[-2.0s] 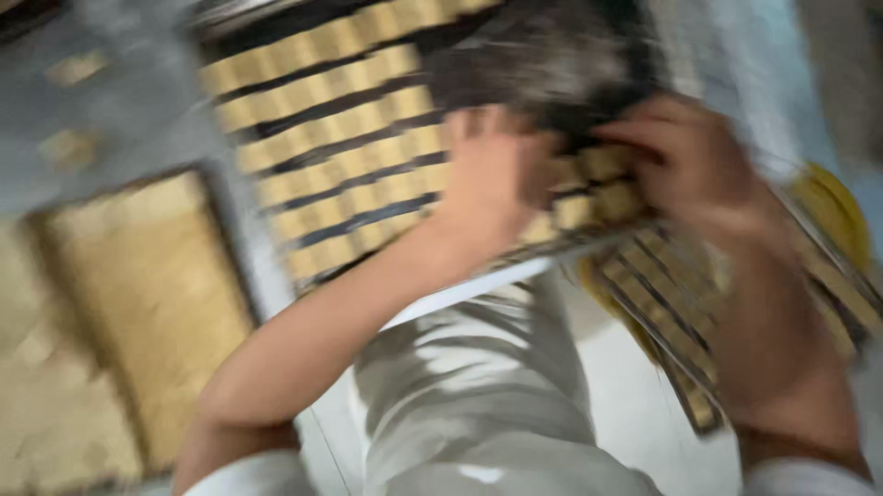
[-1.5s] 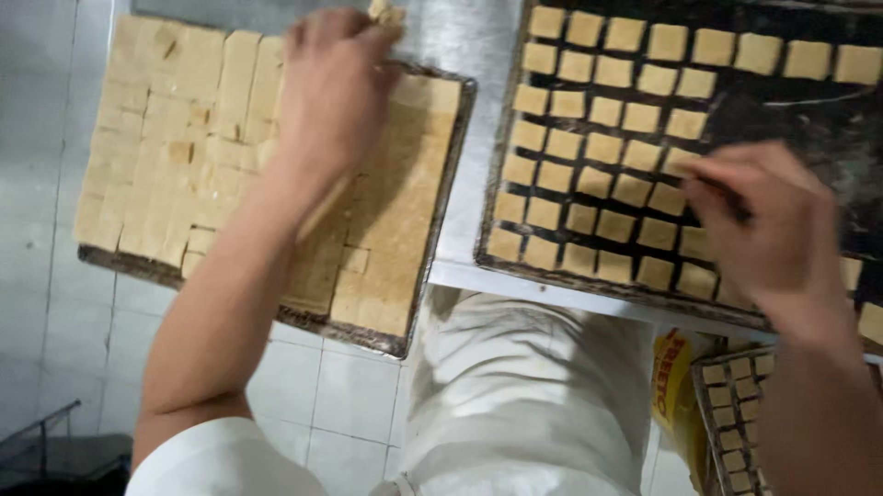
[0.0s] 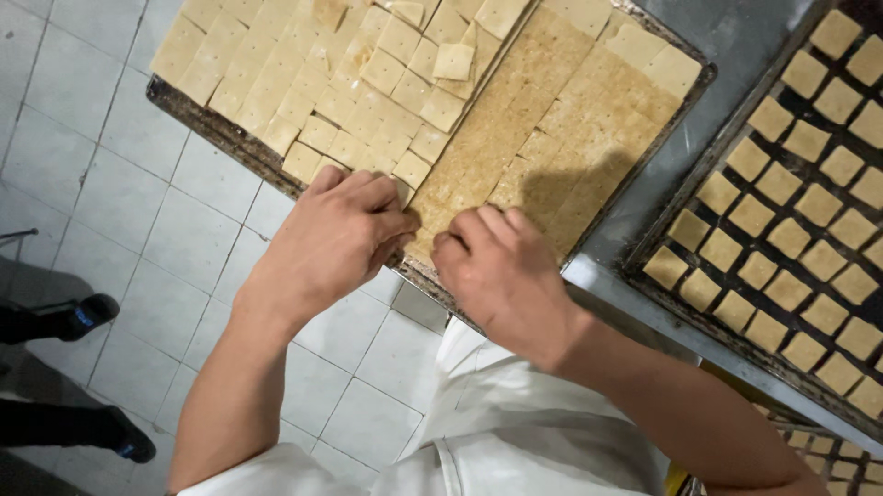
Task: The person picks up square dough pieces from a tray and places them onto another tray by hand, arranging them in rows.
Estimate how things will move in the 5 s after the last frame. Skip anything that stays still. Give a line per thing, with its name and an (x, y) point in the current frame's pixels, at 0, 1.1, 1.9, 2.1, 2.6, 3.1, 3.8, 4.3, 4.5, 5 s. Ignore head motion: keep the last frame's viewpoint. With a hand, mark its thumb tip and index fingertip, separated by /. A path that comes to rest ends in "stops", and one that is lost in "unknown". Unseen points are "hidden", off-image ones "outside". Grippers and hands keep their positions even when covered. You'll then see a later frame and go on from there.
square dough piece: hidden hidden (859, 9) outside outside stops
square dough piece: hidden hidden hidden hidden hidden hidden (582, 35) outside outside outside
square dough piece: hidden hidden hidden hidden hidden hidden (603, 41) outside outside outside
square dough piece: hidden hidden hidden hidden hidden hidden (664, 49) outside outside outside
left hand: (404, 248)/(411, 233) (629, 165)/(635, 146) outside outside (615, 49)/(639, 23) (584, 66)/(602, 53) (578, 25)/(584, 41) outside outside outside
right hand: (440, 264)/(444, 253) outside outside outside (716, 108)/(712, 93) (638, 109)/(656, 75) (660, 53)/(663, 61) outside outside outside

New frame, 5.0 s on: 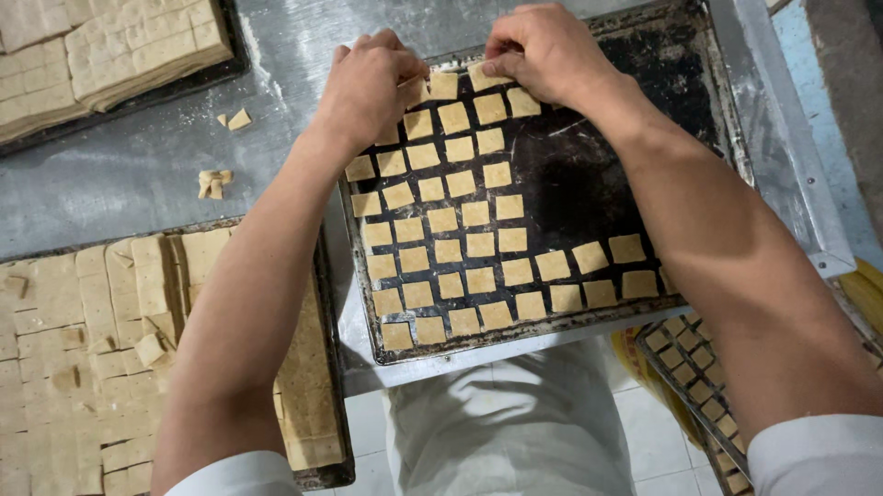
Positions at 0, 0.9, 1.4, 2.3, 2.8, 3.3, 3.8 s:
square dough piece: (508, 72) (518, 68) (505, 72) (461, 106) (434, 127) stops
square dough piece: hidden hidden (538, 68) (492, 102) (463, 123) stops
left hand: (414, 88)/(419, 71) (473, 83)/(476, 59) (498, 84)/(497, 50) (287, 104)/(279, 68) (174, 354)/(179, 307) (158, 340)/(174, 316) (150, 326)/(152, 314)
right hand: (480, 67)/(493, 57) (494, 59)/(503, 48) (532, 66)/(532, 46) (431, 105)/(433, 82) (253, 332)/(248, 313) (231, 331)/(226, 302) (202, 328)/(209, 307)

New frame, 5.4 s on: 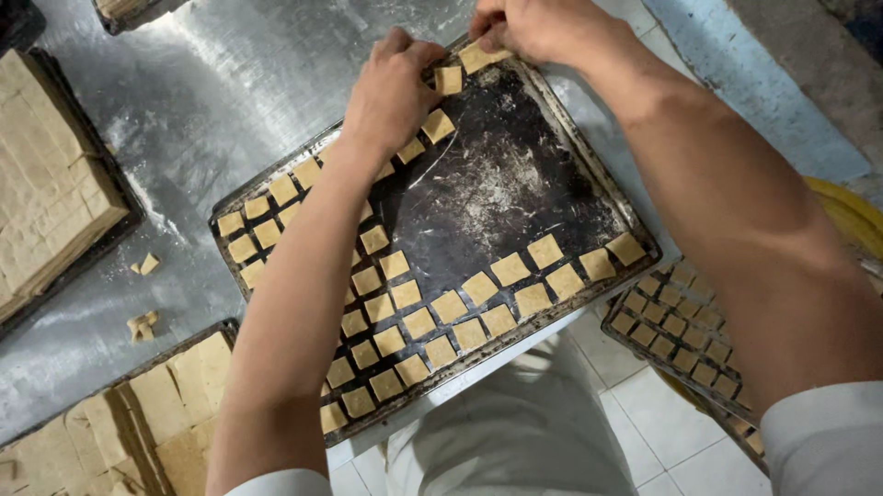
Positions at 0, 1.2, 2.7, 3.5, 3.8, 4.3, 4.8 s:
square dough piece: (448, 80) hidden (407, 97) stops
square dough piece: (473, 58) (435, 80) stops
square dough piece: (497, 48) (466, 59) hidden hidden hidden hidden hidden
square dough piece: hidden hidden hidden hidden hidden (158, 457) (112, 383)
square dough piece: hidden hidden hidden hidden hidden (167, 450) (178, 332)
left hand: (430, 89)/(436, 58) (417, 91)/(405, 69) (78, 463)/(61, 425) outside/(92, 489) outside/(93, 471) (115, 488)/(111, 478) (48, 423)/(51, 409)
right hand: (482, 40)/(478, 30) (474, 33)/(463, 35) (356, 328)/(352, 316) (148, 474)/(126, 455) (144, 477)/(125, 457) (147, 466)/(146, 458) (148, 342)/(144, 339)

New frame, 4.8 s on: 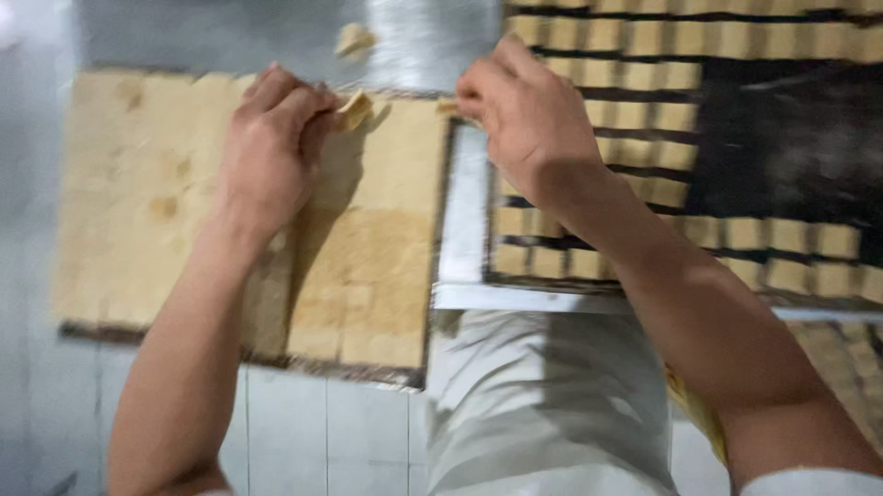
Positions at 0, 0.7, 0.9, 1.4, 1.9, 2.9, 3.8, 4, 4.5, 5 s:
square dough piece: (353, 110) (798, 109) (806, 103) (821, 107) (809, 95) (784, 72) stops
square dough piece: (450, 106) (858, 115) (857, 106) (860, 110) (861, 106) (828, 72) stops
square dough piece: hidden hidden hidden hidden outside (872, 74) stops
left hand: (323, 114)/(333, 102) (810, 90)/(816, 87) (824, 86)/(834, 75) (832, 115)/(839, 86) (851, 119)/(870, 95) (847, 120)/(871, 64) (394, 244)/(380, 222) (397, 248)/(382, 224) (383, 247)/(364, 227) (396, 239)/(405, 198)
right hand: (474, 103)/(472, 97) outside outside outside outside outside outside outside outside (550, 226)/(536, 211)

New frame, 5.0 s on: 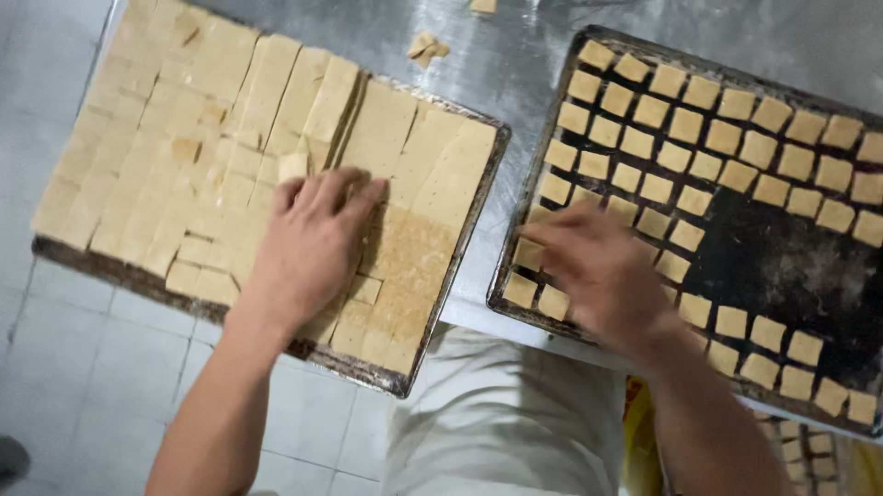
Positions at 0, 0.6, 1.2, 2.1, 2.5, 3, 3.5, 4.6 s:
square dough piece: hidden hidden hidden (366, 213) (360, 218) (575, 151) (759, 195) (801, 217)
square dough piece: hidden hidden hidden (400, 214) (538, 186) (727, 148) (846, 217) (867, 239)
left hand: (357, 223)/(377, 178) (344, 214)/(357, 177) (354, 238)/(380, 202) (354, 226)/(375, 206) (356, 223)/(375, 203) (619, 156)/(626, 141) (826, 193)/(840, 177) (871, 245)/(874, 225)
right hand: (533, 247)/(521, 226) (440, 297)/(417, 264) (446, 257)/(438, 213) (435, 232)/(436, 228) (431, 218)/(431, 219) (757, 145)/(758, 153) outside outside

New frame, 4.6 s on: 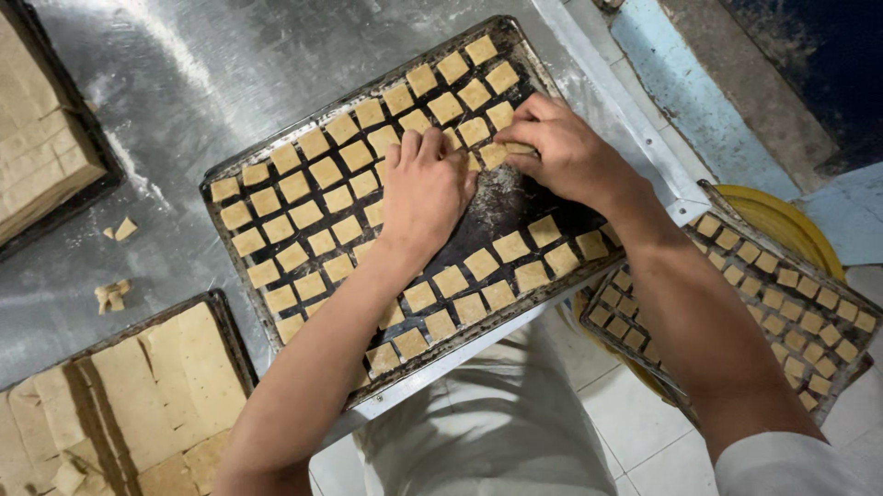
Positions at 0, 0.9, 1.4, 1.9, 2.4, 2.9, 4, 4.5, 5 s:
square dough piece: (469, 163) (375, 210) (375, 210) (375, 210) (375, 210) (375, 210) hidden hidden hidden
square dough piece: (494, 154) (456, 167) (456, 167) (456, 167) (456, 167) (456, 167) (456, 167) (456, 167) hidden
square dough piece: hidden hidden hidden hidden outside (147, 405) (458, 201) (481, 193) (509, 183)
square dough piece: hidden hidden hidden hidden outside (209, 348) (484, 188) (507, 179) (536, 173)
left hand: (475, 174)/(462, 162) (134, 401)/(108, 369) outside outside outside (129, 421)/(132, 406) (459, 219)/(444, 202) (485, 206)/(468, 185) (512, 199)/(497, 187)
right hand: (504, 164)/(501, 131) (324, 294)/(318, 281) outside outside outside (218, 337)/(222, 334) (480, 179)/(484, 168) (490, 185)/(505, 168) (544, 187)/(538, 164)

